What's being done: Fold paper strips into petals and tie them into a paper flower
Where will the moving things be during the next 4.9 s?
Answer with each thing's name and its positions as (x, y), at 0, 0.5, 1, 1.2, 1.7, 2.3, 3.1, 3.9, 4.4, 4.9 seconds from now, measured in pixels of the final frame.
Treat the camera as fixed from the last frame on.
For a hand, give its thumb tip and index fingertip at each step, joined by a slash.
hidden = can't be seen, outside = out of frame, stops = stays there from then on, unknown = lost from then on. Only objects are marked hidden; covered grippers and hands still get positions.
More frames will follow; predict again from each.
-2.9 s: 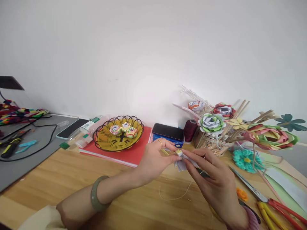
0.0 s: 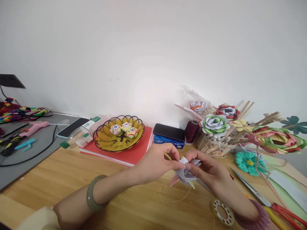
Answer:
folded white, yellow and pink paper flower: (186, 172) (186, 174) (187, 183) (187, 181) (188, 180) (187, 177) (186, 179) (185, 166) (185, 162) (182, 156)
left hand: (187, 166)/(178, 161) (184, 168)/(179, 163) (187, 182)/(181, 171) (188, 181)/(181, 171) (189, 178)/(183, 168) (187, 173)/(180, 165) (182, 170)/(177, 169) (184, 157)/(184, 154) (186, 157)/(180, 154) (179, 154)/(179, 151)
right hand: (186, 164)/(185, 165) (184, 166)/(185, 166) (183, 177)/(185, 172) (184, 179)/(183, 173) (185, 178)/(188, 171) (185, 172)/(190, 170) (184, 170)/(189, 174) (196, 164)/(192, 167) (195, 159)/(191, 160) (186, 157)/(191, 171)

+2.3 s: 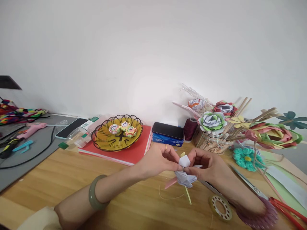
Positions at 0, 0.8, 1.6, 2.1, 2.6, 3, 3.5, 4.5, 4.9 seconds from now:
folded white, yellow and pink paper flower: (185, 174) (184, 176) (183, 163) (183, 160) (180, 154) (179, 155) (180, 156) (180, 153) (180, 150)
left hand: (185, 170)/(178, 163) (180, 167)/(175, 166) (182, 154)/(182, 152) (183, 155)/(177, 151) (177, 152)/(177, 149) (177, 150)/(176, 148) (177, 151)/(177, 148) (170, 151)/(172, 154) (172, 153)/(177, 147)
right hand: (183, 169)/(188, 167) (182, 167)/(187, 171) (194, 161)/(190, 164) (193, 156)/(189, 158) (183, 154)/(189, 168) (182, 159)/(189, 167) (187, 157)/(195, 168) (181, 159)/(186, 169) (183, 155)/(187, 165)

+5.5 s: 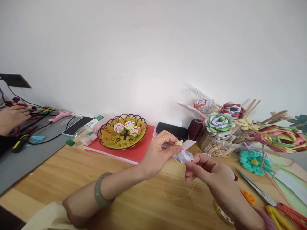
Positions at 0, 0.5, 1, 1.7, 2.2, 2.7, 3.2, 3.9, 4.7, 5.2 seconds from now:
folded white, yellow and pink paper flower: (183, 153) (182, 152) (184, 156) (181, 159) (182, 158) (181, 158) (190, 166) (190, 161) (188, 156) (187, 158)
left hand: (184, 147)/(179, 148) (178, 140)/(174, 144) (181, 144)/(179, 149) (181, 145)/(178, 152) (181, 143)/(175, 151) (176, 142)/(178, 151) (193, 163)/(190, 154) (185, 160)/(197, 155) (187, 163)/(187, 161) (179, 170)/(183, 169)
right hand: (184, 160)/(189, 170) (185, 162)/(191, 173) (194, 151)/(189, 147) (189, 163)/(185, 165) (190, 169)/(184, 169) (191, 171)/(189, 164) (194, 162)/(192, 155) (201, 167)/(191, 158) (202, 171)/(193, 168) (204, 172)/(193, 172)

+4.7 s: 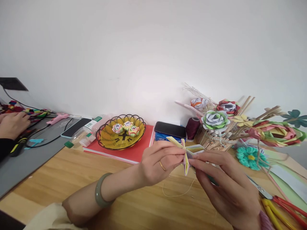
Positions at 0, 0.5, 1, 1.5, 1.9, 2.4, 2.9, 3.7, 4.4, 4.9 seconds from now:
folded white, yellow and pink paper flower: (185, 153) (184, 155) (184, 155) (184, 155) (184, 156) (185, 158) (188, 170) (185, 174) (189, 176) (191, 178)
left hand: (184, 160)/(183, 158) (176, 167)/(180, 166) (176, 168)/(178, 168) (175, 168)/(177, 168) (174, 167)/(177, 170) (179, 166)/(177, 173) (187, 169)/(183, 169) (190, 170)/(180, 161) (189, 168)/(185, 160) (188, 170)/(186, 164)
right hand: (199, 167)/(189, 164) (200, 168)/(190, 168) (201, 170)/(189, 169) (200, 169)/(189, 168) (199, 172)/(188, 168) (203, 175)/(190, 173) (194, 167)/(190, 170) (188, 168)/(193, 168) (189, 168)/(193, 167) (188, 170)/(192, 169)

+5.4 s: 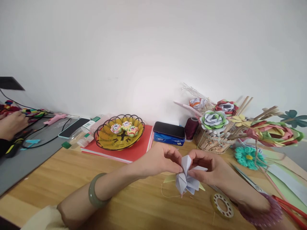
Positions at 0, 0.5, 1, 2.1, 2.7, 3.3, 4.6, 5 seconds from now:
folded white, yellow and pink paper flower: (187, 177) (184, 175) (183, 173) (181, 171) (184, 167) (183, 152) (186, 155) (184, 156)
left hand: (184, 172)/(184, 167) (184, 170)/(182, 164) (181, 168)/(178, 162) (179, 163)/(176, 160) (186, 158)/(180, 155) (180, 153)/(179, 153) (179, 150)/(171, 148) (179, 151)/(172, 148)
right hand: (185, 173)/(187, 171) (184, 168)/(188, 168) (182, 169)/(190, 169) (181, 163)/(185, 168) (193, 159)/(188, 160) (190, 154)/(195, 170) (205, 142)/(197, 141) (185, 162)/(187, 153)

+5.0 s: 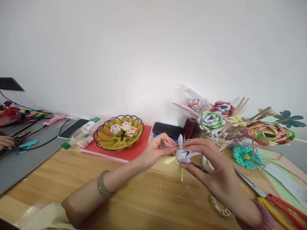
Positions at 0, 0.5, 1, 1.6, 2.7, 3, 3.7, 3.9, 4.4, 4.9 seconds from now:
folded white, yellow and pink paper flower: (183, 155) (185, 156) (182, 155) (185, 158) (186, 153) (186, 155) (185, 161) (181, 168) (182, 175) (180, 169)
left hand: (178, 150)/(171, 148) (189, 169)/(185, 146) (181, 150)/(181, 146) (182, 157)/(183, 154) (181, 162)/(189, 160) (179, 163)/(187, 165) (178, 162)/(182, 166) (181, 163)/(178, 164) (182, 168)/(180, 160) (182, 165)/(178, 161)
right hand: (183, 161)/(185, 153) (185, 158)/(191, 157) (185, 162)/(184, 158) (191, 152)/(192, 147) (198, 166)/(189, 162) (199, 173)/(188, 168) (190, 167)/(188, 166) (184, 165)/(188, 168) (183, 166)/(189, 167) (182, 163)/(188, 163)

